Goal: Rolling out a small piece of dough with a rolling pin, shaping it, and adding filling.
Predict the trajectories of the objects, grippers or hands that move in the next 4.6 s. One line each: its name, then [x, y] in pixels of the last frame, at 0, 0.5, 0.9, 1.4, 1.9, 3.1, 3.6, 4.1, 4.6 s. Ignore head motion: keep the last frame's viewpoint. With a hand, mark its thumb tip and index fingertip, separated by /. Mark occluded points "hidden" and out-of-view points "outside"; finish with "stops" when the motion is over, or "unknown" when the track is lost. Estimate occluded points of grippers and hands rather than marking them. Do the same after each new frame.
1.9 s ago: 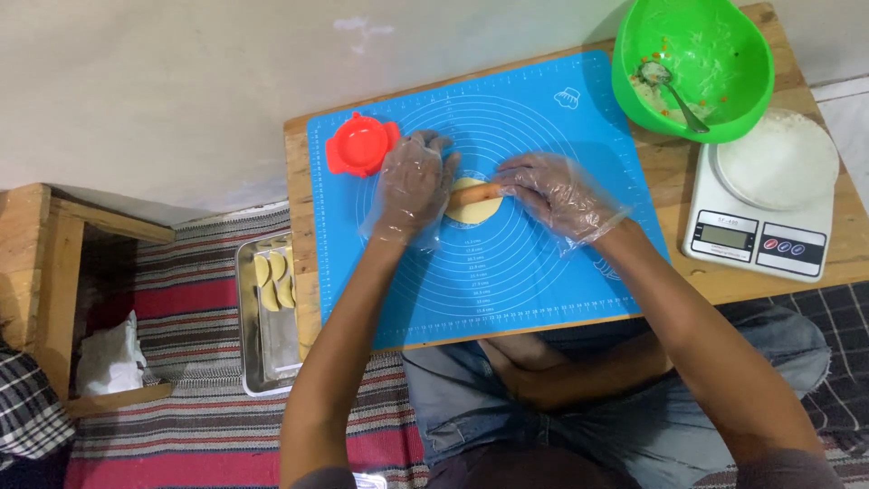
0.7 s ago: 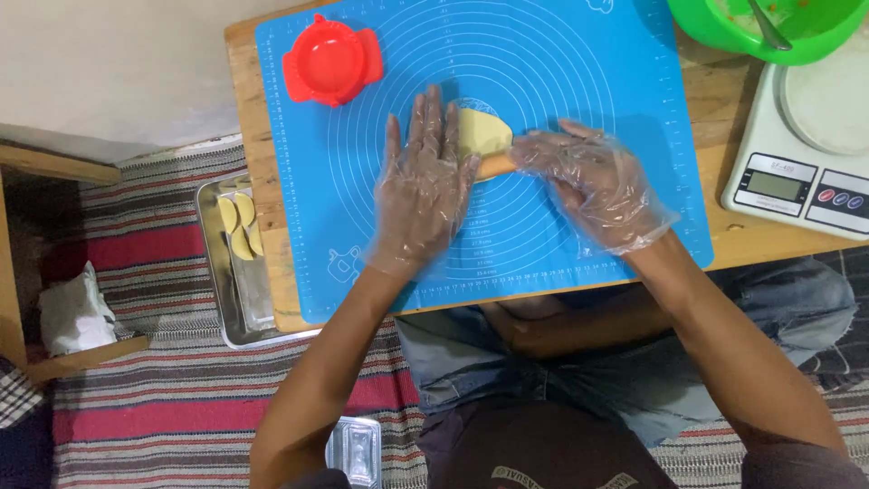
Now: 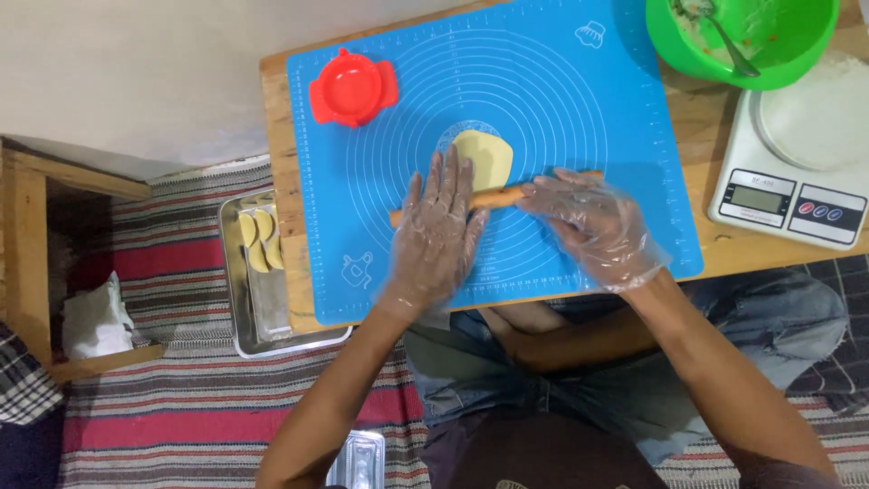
wooden rolling pin: [497, 198] [485, 176] [482, 145] [477, 127] [473, 120] [467, 93] [472, 82] stops
flat piece of pale dough: [481, 163] [481, 163] [481, 163] [481, 163] [481, 163] [481, 168] [492, 182] [476, 156] [475, 159]
left hand: [485, 211]/[466, 158] [472, 147]/[435, 104] [473, 98]/[431, 45] [464, 62]/[431, 18] [448, 34]/[435, 44] [479, 137]/[478, 112] [498, 169]/[496, 154] [451, 150]/[447, 145] [446, 159]/[438, 159]
right hand: [535, 206]/[522, 201] [490, 140]/[500, 89] [476, 89]/[484, 36] [471, 41]/[482, 28] [489, 4]/[497, 13] [519, 111]/[509, 86] [509, 196]/[501, 139] [495, 143]/[494, 137] [508, 138]/[517, 134]

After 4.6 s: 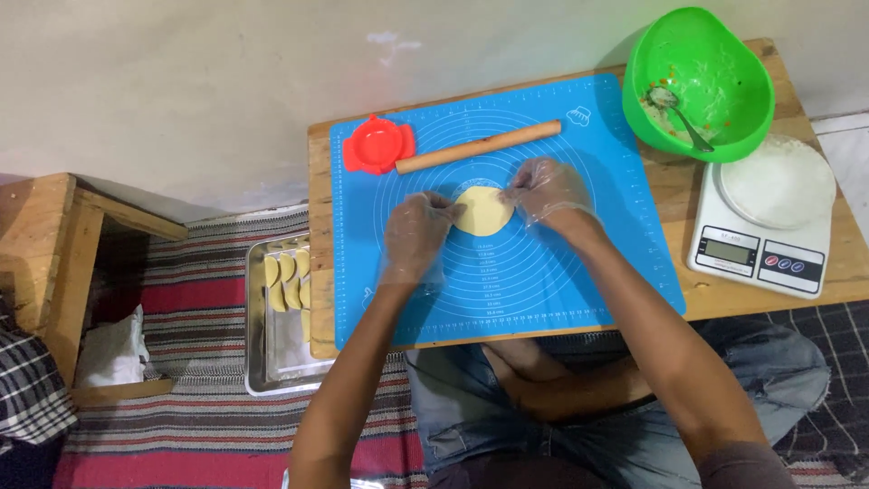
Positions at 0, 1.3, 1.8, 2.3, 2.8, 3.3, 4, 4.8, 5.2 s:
wooden rolling pin: [479, 147] [488, 213] [494, 218] [500, 233] [495, 229] [489, 217] [496, 241] [484, 205] [485, 201]
left hand: [455, 210]/[448, 210] [467, 173]/[450, 154] [480, 200]/[456, 166] [482, 222]/[463, 187] [480, 215]/[459, 181] [481, 189]/[450, 162] [481, 220]/[451, 189] [476, 163]/[447, 125] [474, 149]/[453, 115]
right hand: [508, 196]/[517, 193] [515, 213]/[503, 197] [543, 232]/[508, 215] [548, 239]/[517, 235] [537, 232]/[508, 219] [493, 185]/[502, 157] [504, 224]/[511, 185] [474, 154]/[487, 120] [476, 146]/[484, 116]

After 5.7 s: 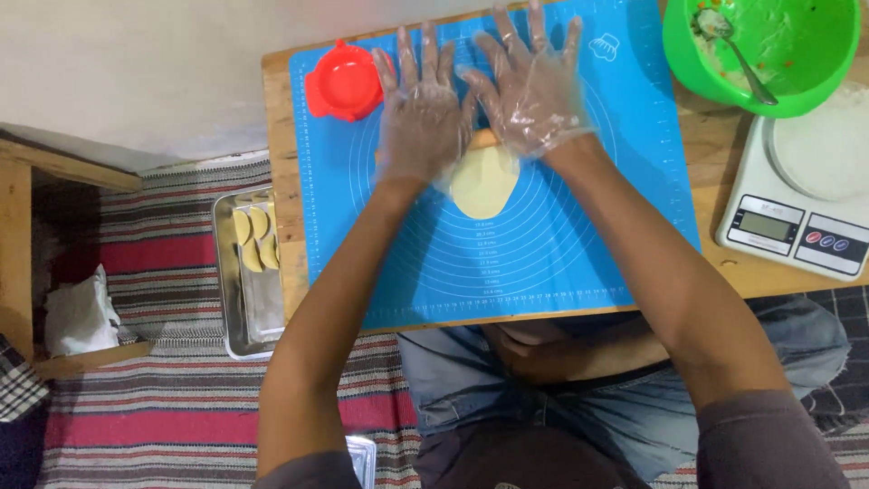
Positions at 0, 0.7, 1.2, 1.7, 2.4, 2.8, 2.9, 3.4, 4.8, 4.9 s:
wooden rolling pin: [482, 139] [477, 118] [481, 160] [485, 169] [486, 209] [489, 217] [489, 218] [496, 244] [501, 252] [501, 252]
flat piece of pale dough: [483, 177] [483, 177] [483, 177] [483, 177] [483, 177] [483, 177] [483, 177] [483, 177] [492, 200] [495, 199]
left hand: [475, 88]/[443, 41] [468, 53]/[460, 42] [469, 101]/[442, 71] [471, 128]/[439, 78] [479, 193]/[450, 146] [479, 214]/[458, 165] [483, 218]/[460, 169] [472, 236]/[450, 198] [504, 200]/[475, 164] [498, 208]/[478, 180]
right hand: [471, 78]/[482, 32] [473, 35]/[478, 35] [477, 91]/[490, 62] [478, 129]/[487, 70] [488, 195]/[499, 136] [491, 221]/[499, 160] [491, 228]/[500, 167] [502, 273]/[509, 218] [493, 166]/[500, 161] [495, 162]/[498, 162]

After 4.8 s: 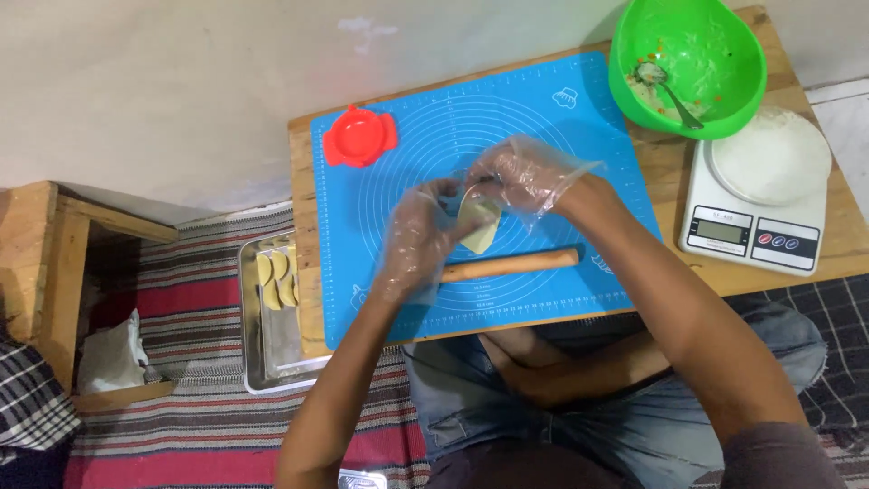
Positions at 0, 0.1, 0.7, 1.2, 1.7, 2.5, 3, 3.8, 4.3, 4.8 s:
wooden rolling pin: [494, 266] [494, 266] [494, 266] [494, 266] [494, 266] [471, 212] [468, 199] [474, 207] [478, 218] [477, 220]
flat piece of pale dough: [478, 220] [480, 219] [471, 201] [470, 192] stops
left hand: [486, 218]/[462, 192] [483, 226]/[466, 205] [443, 201]/[445, 184] [441, 175]/[445, 162] [444, 196]/[433, 191] [426, 180]/[420, 173] [452, 154]/[439, 151] [465, 193]/[446, 155] [471, 214]/[457, 175] [465, 209]/[445, 173]
right hand: [477, 193]/[483, 190] [478, 188]/[481, 189] [501, 184]/[491, 169] [501, 172]/[496, 165] [501, 193]/[495, 175] [504, 216]/[503, 206] [480, 173]/[479, 159] [491, 203]/[475, 166] [500, 230]/[481, 191] [497, 221]/[478, 188]

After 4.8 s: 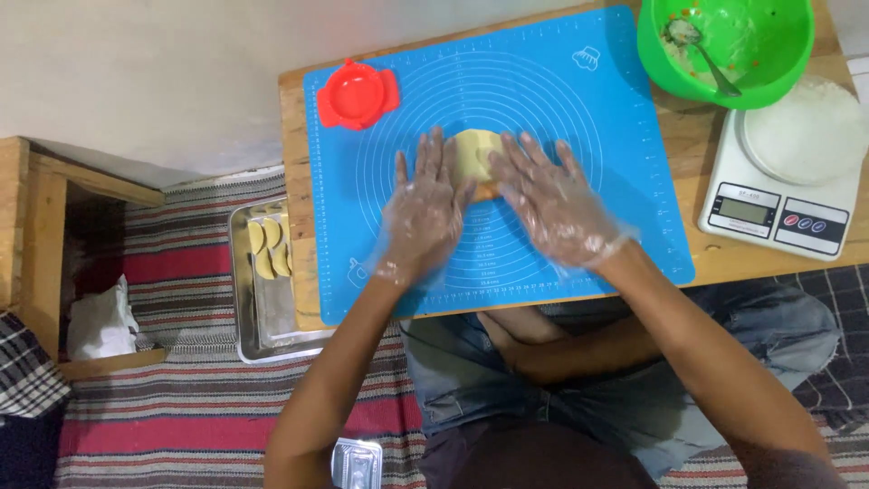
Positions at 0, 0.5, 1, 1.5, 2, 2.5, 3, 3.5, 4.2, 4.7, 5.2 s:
wooden rolling pin: [483, 192] [479, 161] [485, 214] [483, 196] [491, 231] [478, 190] [472, 162] [476, 156] [470, 120] [471, 116] [468, 135]
left hand: [472, 180]/[449, 139] [473, 138]/[443, 107] [471, 191]/[441, 156] [473, 162]/[439, 130] [474, 226]/[442, 186] [467, 155]/[430, 125] [459, 100]/[424, 64] [466, 107]/[427, 74] [458, 54]/[447, 33] [444, 33]/[434, 51] [456, 83]/[447, 59]
right hand: [506, 194]/[486, 156] [479, 134]/[483, 99] [504, 198]/[493, 151] [487, 169]/[490, 130] [519, 234]/[516, 200] [489, 153]/[493, 118] [472, 102]/[485, 58] [471, 100]/[480, 58] [461, 36]/[473, 40] [478, 35]/[476, 30] [467, 64]/[484, 51]

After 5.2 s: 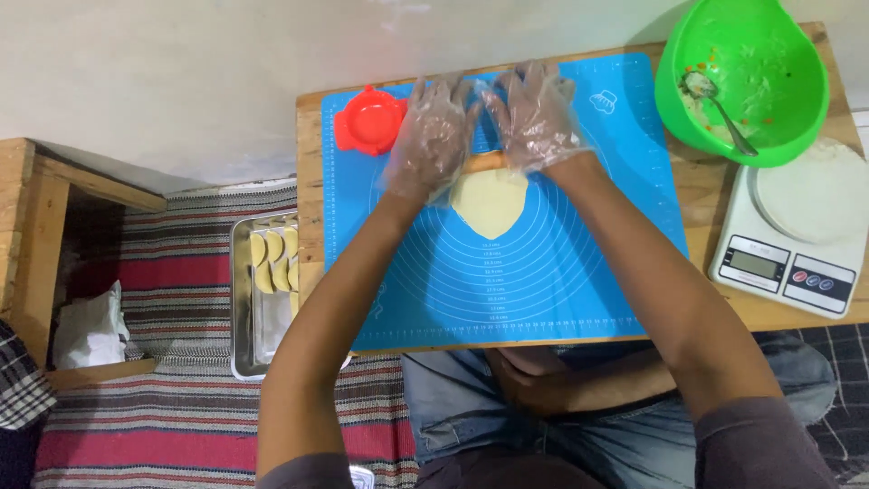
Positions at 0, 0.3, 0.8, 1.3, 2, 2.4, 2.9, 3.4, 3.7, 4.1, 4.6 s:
wooden rolling pin: [483, 162] [485, 171] [482, 146] [482, 137] [487, 182] [492, 191] [493, 198] [496, 218] [500, 226] [504, 233] [510, 254]
left hand: [478, 113]/[471, 89] [471, 126]/[462, 106] [471, 84]/[457, 88] [474, 87]/[452, 97] [476, 123]/[461, 98] [478, 145]/[450, 103] [491, 165]/[458, 120] [492, 195]/[460, 150] [495, 214]/[464, 175] [496, 228]/[468, 184] [479, 225]/[460, 193]
right hand: [489, 95]/[506, 83] [489, 124]/[504, 104] [501, 79]/[521, 98] [497, 93]/[512, 84] [490, 127]/[501, 96] [494, 151]/[500, 104] [495, 174]/[505, 125] [503, 200]/[508, 148] [504, 219]/[510, 166] [504, 238]/[513, 182] [515, 281]/[525, 227]

